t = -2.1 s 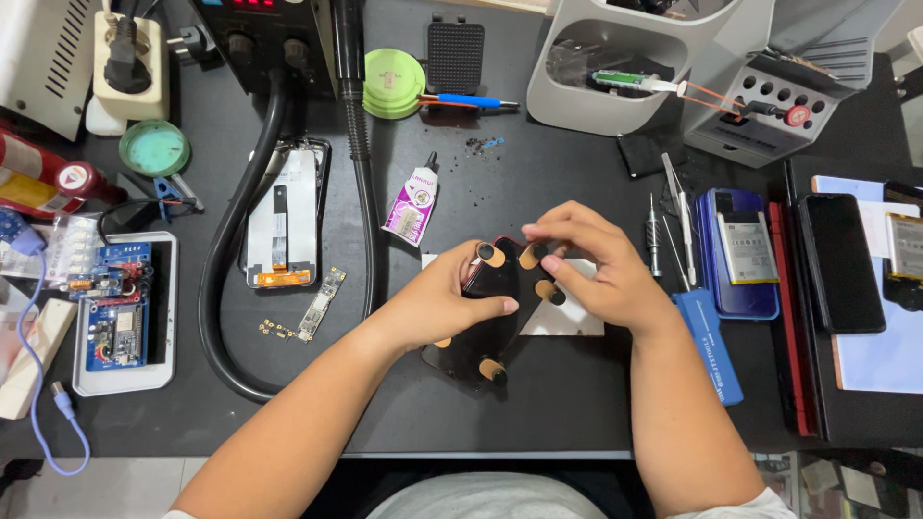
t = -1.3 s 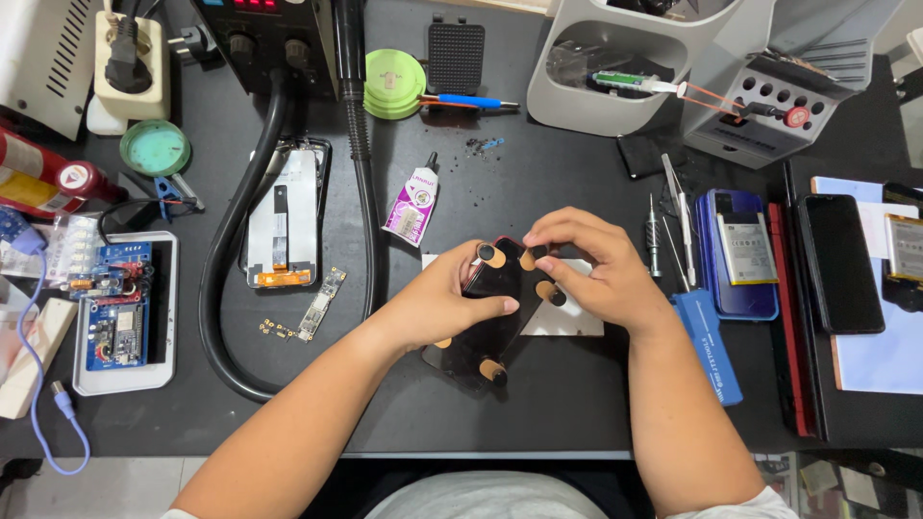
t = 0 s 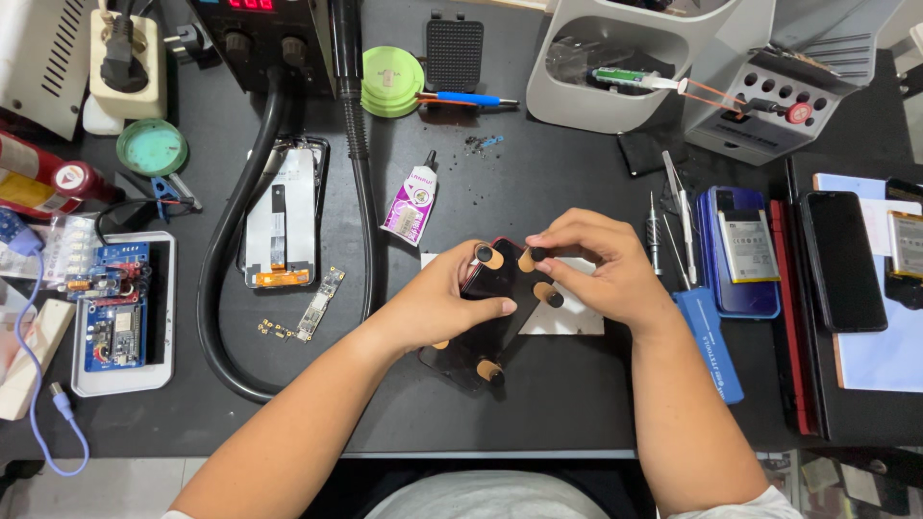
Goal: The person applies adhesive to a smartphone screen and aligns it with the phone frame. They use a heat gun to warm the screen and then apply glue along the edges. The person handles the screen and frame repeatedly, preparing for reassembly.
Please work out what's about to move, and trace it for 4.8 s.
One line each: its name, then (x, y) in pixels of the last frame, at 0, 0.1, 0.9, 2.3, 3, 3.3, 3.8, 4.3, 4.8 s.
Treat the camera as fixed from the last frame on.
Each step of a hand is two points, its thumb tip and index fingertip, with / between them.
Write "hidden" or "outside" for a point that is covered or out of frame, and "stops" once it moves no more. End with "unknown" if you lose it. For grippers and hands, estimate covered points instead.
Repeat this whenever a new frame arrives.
red smartphone with clamps: (486, 316) (486, 316) (486, 315) (485, 313) (485, 313) (484, 315) (484, 312) (484, 304) (487, 277)
left hand: (512, 309)/(515, 270) (512, 308)/(513, 268) (509, 311)/(512, 271) (511, 307)/(512, 269) (512, 307)/(513, 269) (512, 310)/(512, 269) (511, 306)/(513, 268) (509, 291)/(510, 241) (462, 241)/(482, 214)
right hand: (543, 264)/(532, 245) (542, 265)/(532, 246) (535, 266)/(536, 251) (541, 263)/(526, 246) (538, 274)/(527, 246) (536, 272)/(524, 249) (542, 268)/(523, 245) (546, 248)/(540, 220) (506, 284)/(509, 251)

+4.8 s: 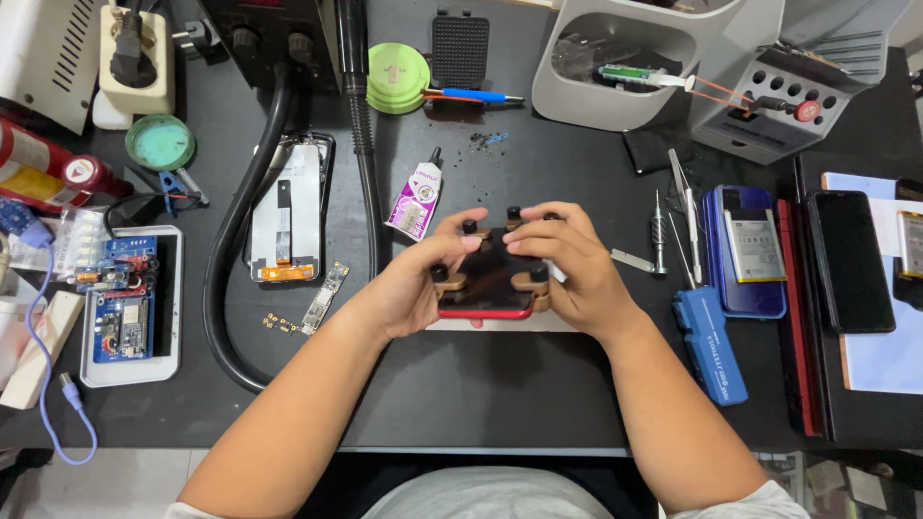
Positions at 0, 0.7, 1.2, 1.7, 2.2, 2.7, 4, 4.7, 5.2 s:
red smartphone with clamps: (490, 274) (502, 263) (493, 246) (490, 242) (481, 227) (503, 233) (529, 217) (518, 263) (593, 170)
left hand: (466, 237)/(486, 211) (502, 290)/(512, 263) (482, 251)/(486, 234) (475, 246)/(475, 233) (394, 189)/(412, 183) (413, 211)/(429, 193) (469, 237)/(478, 196) (467, 224)/(484, 192) (421, 188)/(420, 149)
right hand: (509, 281)/(513, 248) (528, 253)/(531, 232) (520, 255)/(534, 234) (512, 259)/(520, 238) (512, 261)/(529, 201) (539, 246)/(563, 216) (586, 210)/(596, 171) (580, 251)/(486, 240) (586, 214)/(585, 152)

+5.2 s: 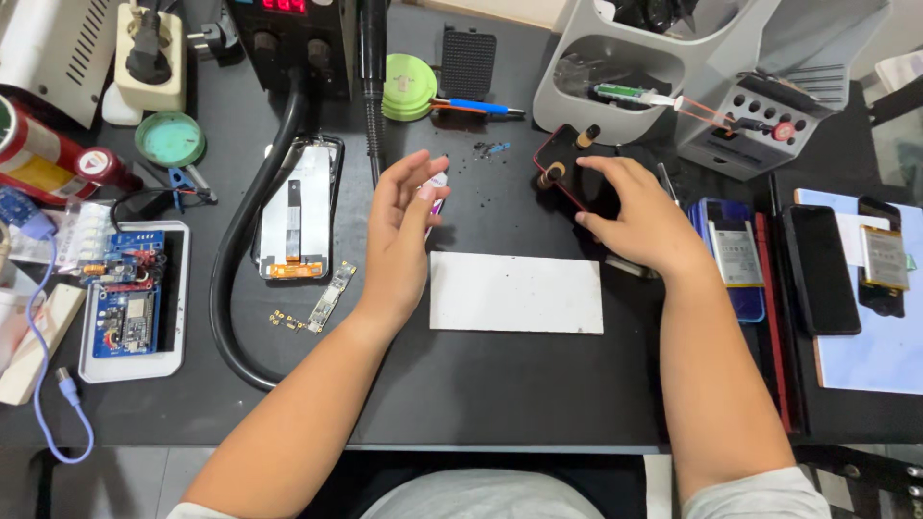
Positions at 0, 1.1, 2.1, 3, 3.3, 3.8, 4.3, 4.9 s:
phone screen with orange flex cable: (297, 211) (297, 211) (301, 209) (294, 205) (305, 216) (289, 232) (354, 233) (486, 253)
left hand: (427, 191)/(426, 155) (423, 240)/(418, 252) (336, 251)/(252, 222) (316, 254)/(265, 240) (329, 268)/(282, 255) (310, 293)/(254, 247) (373, 303)/(316, 250) (498, 318)/(461, 275)
right hand: (580, 222)/(580, 164) (584, 253)/(565, 244) (565, 223)/(558, 203) (562, 227)/(553, 202) (560, 229)/(550, 203) (559, 227)/(549, 204) (542, 229)/(545, 205) (523, 237)/(527, 204)

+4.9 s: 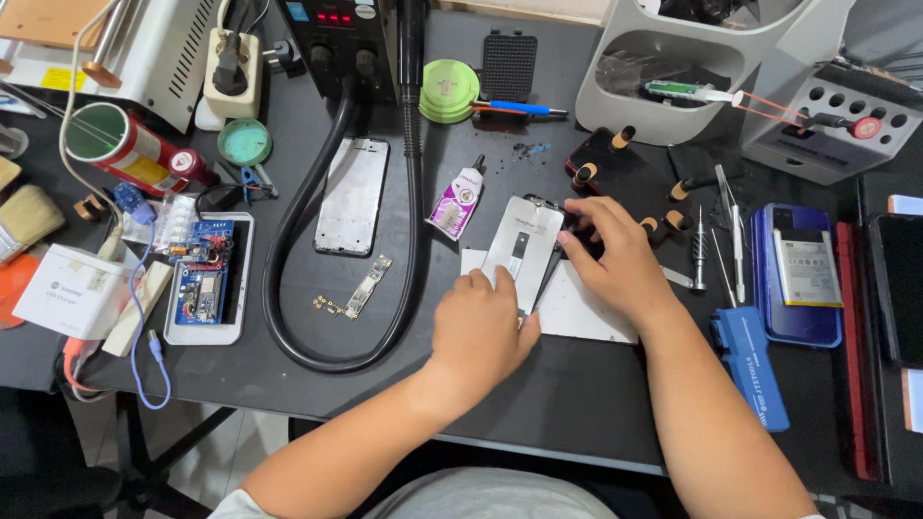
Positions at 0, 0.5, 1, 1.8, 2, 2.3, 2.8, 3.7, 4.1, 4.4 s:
phone screen with orange flex cable: (522, 254) (520, 258) (518, 267) (504, 290) stops
silver phone frame: (352, 195) (352, 195) (352, 195) (362, 193) (351, 212) (390, 182) (538, 244) (478, 231) (436, 208) (448, 215)
left hand: (532, 319)/(497, 274) (537, 323)/(504, 274) (510, 287)/(468, 257) (396, 213)/(348, 187) (374, 233)/(334, 204) (335, 193)/(409, 163) (496, 218)/(547, 238) (450, 189)/(524, 174) (367, 165)/(474, 151) (371, 172)/(492, 167)
right hand: (562, 240)/(568, 206) (560, 241)/(565, 207) (558, 241)/(568, 201) (556, 241)/(571, 195) (557, 242)/(573, 192) (559, 239)/(577, 190) (596, 236)/(594, 212) (496, 325)/(492, 279) (510, 300)/(519, 284) (508, 294)/(507, 279)

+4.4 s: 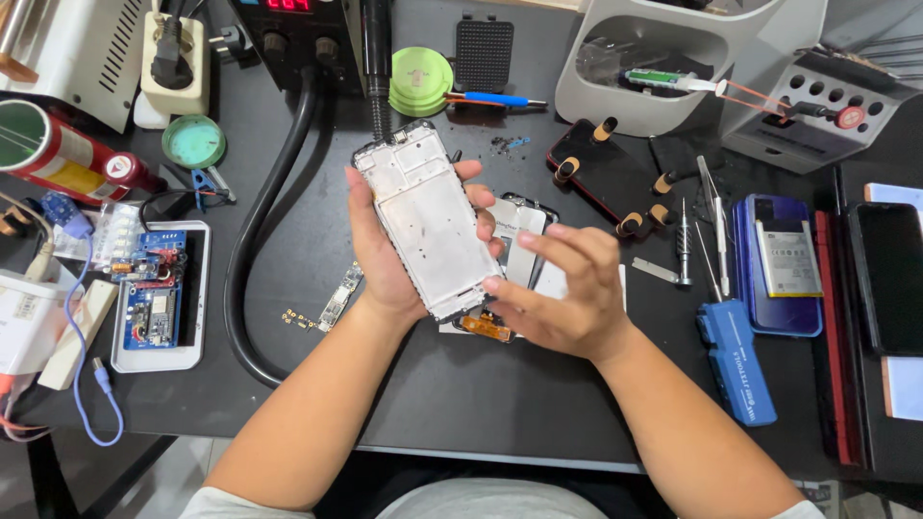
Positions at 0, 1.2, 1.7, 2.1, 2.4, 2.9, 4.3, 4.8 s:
silver phone frame: (427, 221) (501, 192) (499, 192) (520, 223) (543, 241) (546, 244) (542, 235) (560, 270)
left hand: (339, 173)/(471, 164) (482, 208)/(492, 190) (452, 193)/(490, 193) (491, 218)/(500, 247) (515, 245)/(507, 256) (529, 257)/(519, 255) (523, 225)/(521, 241) (547, 275)/(570, 230)
right hand: (492, 298)/(492, 284) (559, 268)/(583, 218) (577, 250)/(577, 228) (569, 241)/(573, 220) (576, 232)/(580, 241) (580, 224)/(588, 223) (574, 230)/(578, 236) (593, 235)/(581, 250)

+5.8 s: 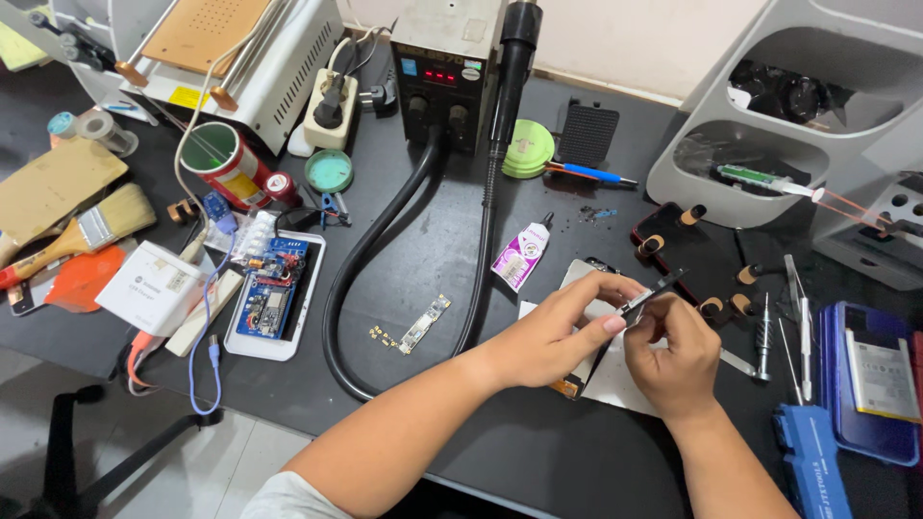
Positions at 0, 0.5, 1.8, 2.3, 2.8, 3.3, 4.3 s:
silver phone frame: (635, 307) (621, 298) (593, 322) (597, 326) (584, 311) (569, 307) (534, 290)
left hand: (621, 322)/(639, 294) (610, 304)/(625, 279) (590, 306)/(614, 275) (593, 311)/(619, 278) (583, 293)/(609, 263) (566, 292)/(591, 262) (521, 258)/(559, 241)
right hand: (639, 307)/(641, 305) (634, 308)/(642, 310) (623, 313)/(629, 309) (631, 312)/(630, 307) (628, 305)/(638, 300) (606, 308)/(620, 303) (594, 307)/(609, 305)

